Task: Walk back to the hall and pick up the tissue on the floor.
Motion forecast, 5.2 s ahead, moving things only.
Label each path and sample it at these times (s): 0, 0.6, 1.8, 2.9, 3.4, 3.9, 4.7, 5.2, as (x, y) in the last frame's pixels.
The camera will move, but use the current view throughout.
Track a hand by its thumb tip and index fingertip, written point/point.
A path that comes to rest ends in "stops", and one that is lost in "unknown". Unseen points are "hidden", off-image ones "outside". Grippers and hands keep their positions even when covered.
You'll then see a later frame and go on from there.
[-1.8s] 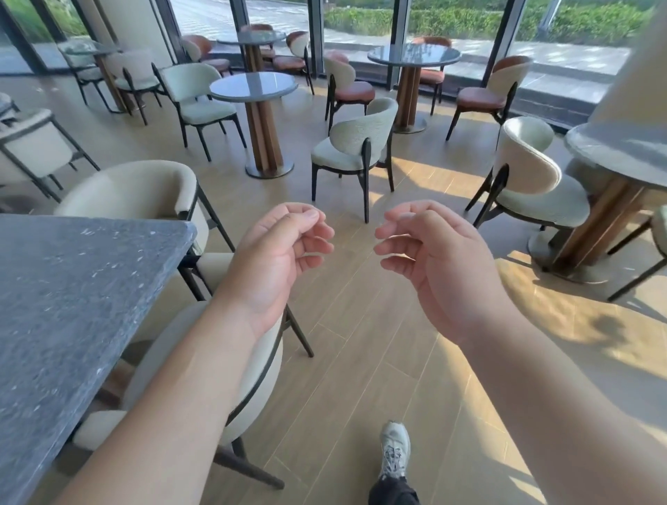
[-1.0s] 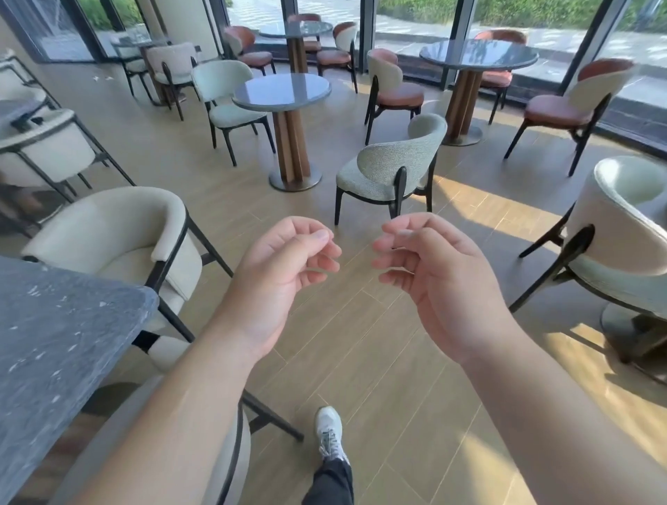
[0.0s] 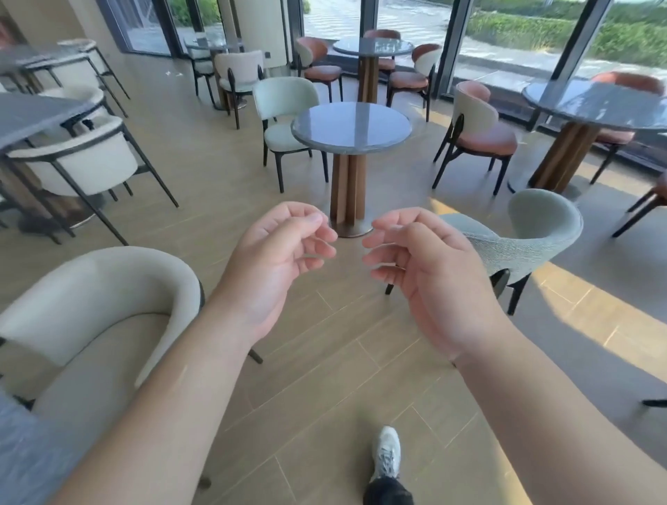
left hand: (315, 221)/(324, 225) (300, 87)/(305, 89) (175, 38)/(178, 38) (179, 18)/(181, 19) (160, 16)/(162, 17) (153, 16)/(155, 16) (161, 5)/(162, 6) (143, 6)/(144, 6)
right hand: (389, 233)/(374, 230) (330, 82)/(323, 77) (195, 43)/(189, 41) (197, 18)/(193, 16) (174, 18)/(171, 17) (167, 17)/(163, 15) (174, 5)/(171, 4) (156, 4)/(154, 3)

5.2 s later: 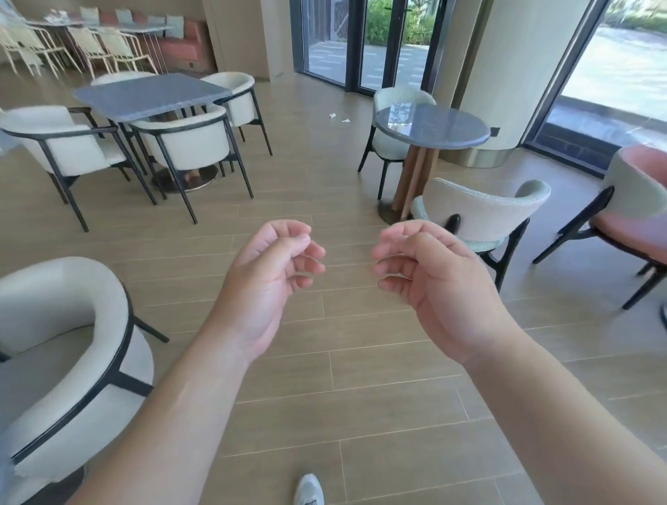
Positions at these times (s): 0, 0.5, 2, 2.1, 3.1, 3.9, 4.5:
left hand: (305, 241)/(309, 232) (274, 131)/(279, 131) (278, 45)/(280, 45) (277, 41)/(279, 41) (321, 26)/(323, 27) (305, 18)/(306, 18) (323, 17)/(324, 18)
right hand: (397, 243)/(383, 240) (338, 135)/(329, 132) (299, 41)/(296, 39) (295, 37)/(292, 36) (333, 23)/(330, 24) (317, 17)/(315, 16) (331, 18)/(329, 16)

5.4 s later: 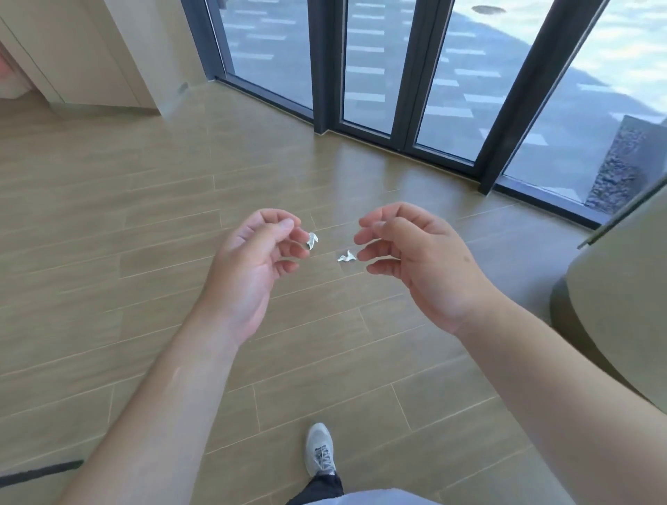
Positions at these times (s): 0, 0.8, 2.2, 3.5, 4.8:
small crumpled white tissue: (312, 241) (312, 241) (312, 241) (328, 239) (355, 228)
small twisted white tissue: (347, 256) (347, 256) (347, 256) (345, 256) (359, 227)
left hand: (290, 227)/(297, 225) (325, 96)/(328, 97) (323, 190)/(324, 188) (328, 238)/(329, 235) (361, 228)/(360, 224)
right hand: (376, 233)/(363, 228) (365, 101)/(359, 98) (342, 192)/(339, 190) (345, 256)/(348, 252) (362, 226)/(362, 224)

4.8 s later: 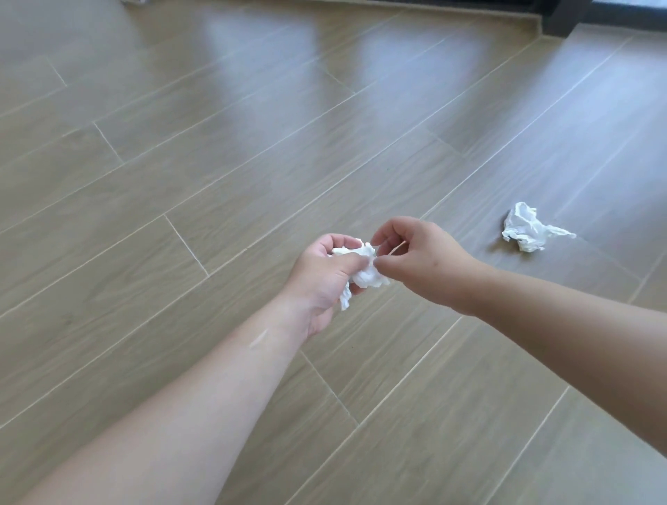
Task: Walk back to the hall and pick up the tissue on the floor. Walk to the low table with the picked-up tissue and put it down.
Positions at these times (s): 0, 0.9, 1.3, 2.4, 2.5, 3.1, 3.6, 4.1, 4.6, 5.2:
small crumpled white tissue: (345, 273) (468, 230) (462, 233) (283, 205) (249, 199) hidden hidden hidden hidden hidden
small twisted white tissue: (366, 267) (482, 230) (476, 233) (307, 228) (283, 222) hidden hidden hidden hidden hidden
large crumpled white tissue: (527, 228) (519, 223) (515, 230) (313, 200) (284, 196) hidden hidden hidden hidden hidden
left hand: (369, 263)/(360, 247) (477, 221)/(473, 209) (471, 225)/(464, 213) (308, 199)/(300, 193) (288, 206)/(277, 185) unknown
right hand: (378, 258)/(371, 246) (527, 249)/(526, 234) (519, 247)/(517, 235) (312, 229)/(295, 203) (274, 219)/(265, 191) unknown

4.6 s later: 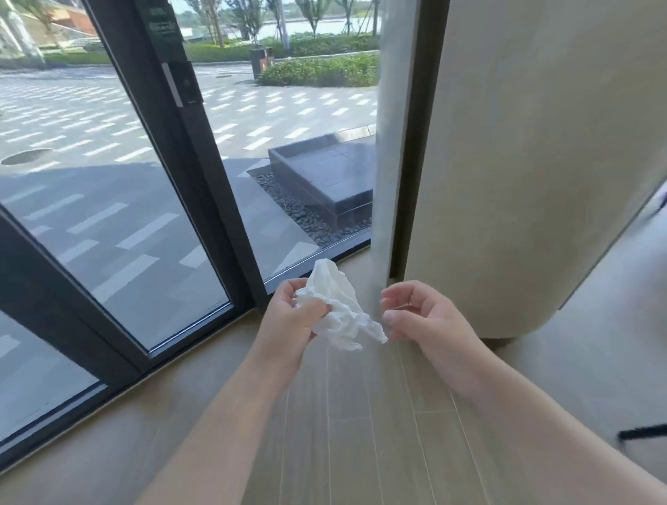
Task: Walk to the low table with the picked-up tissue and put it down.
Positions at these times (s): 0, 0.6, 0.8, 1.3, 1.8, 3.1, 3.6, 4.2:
small crumpled white tissue: (312, 300) (504, 300) (661, 334) outside hidden hidden hidden hidden
small twisted white tissue: (338, 327) (525, 344) outside outside hidden hidden hidden hidden
large crumpled white tissue: (333, 292) (540, 304) outside outside hidden hidden hidden hidden
left hand: (326, 312)/(322, 287) (519, 322)/(522, 292) outside outside unknown
right hand: (388, 319)/(380, 299) (607, 374)/(603, 349) outside unknown

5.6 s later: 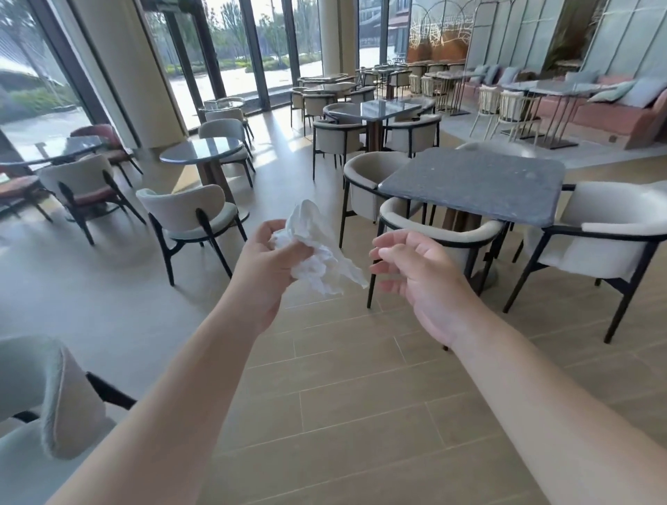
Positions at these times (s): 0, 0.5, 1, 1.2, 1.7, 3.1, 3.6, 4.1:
small crumpled white tissue: (291, 246) (257, 189) (238, 153) (235, 146) (245, 123) (215, 113) (238, 96) (248, 97)
small twisted white tissue: (316, 272) (275, 205) (252, 165) (248, 158) (255, 132) (221, 117) (243, 101) (253, 101)
large crumpled white tissue: (315, 236) (272, 183) (250, 147) (246, 142) (253, 119) (219, 110) (242, 95) (252, 95)
left hand: (314, 247)/(302, 228) (271, 188)/(264, 180) (248, 153)/(244, 146) (244, 145)/(240, 141) (253, 122)/(249, 118) (219, 111)/(217, 110) (242, 96)/(240, 95) (251, 96)/(250, 95)
right hand: (382, 251)/(372, 247) (319, 189)/(314, 186) (276, 152)/(272, 150) (268, 150)/(265, 150) (271, 119)/(269, 120) (229, 105)/(229, 105) (250, 94)/(249, 93) (260, 96)/(259, 95)

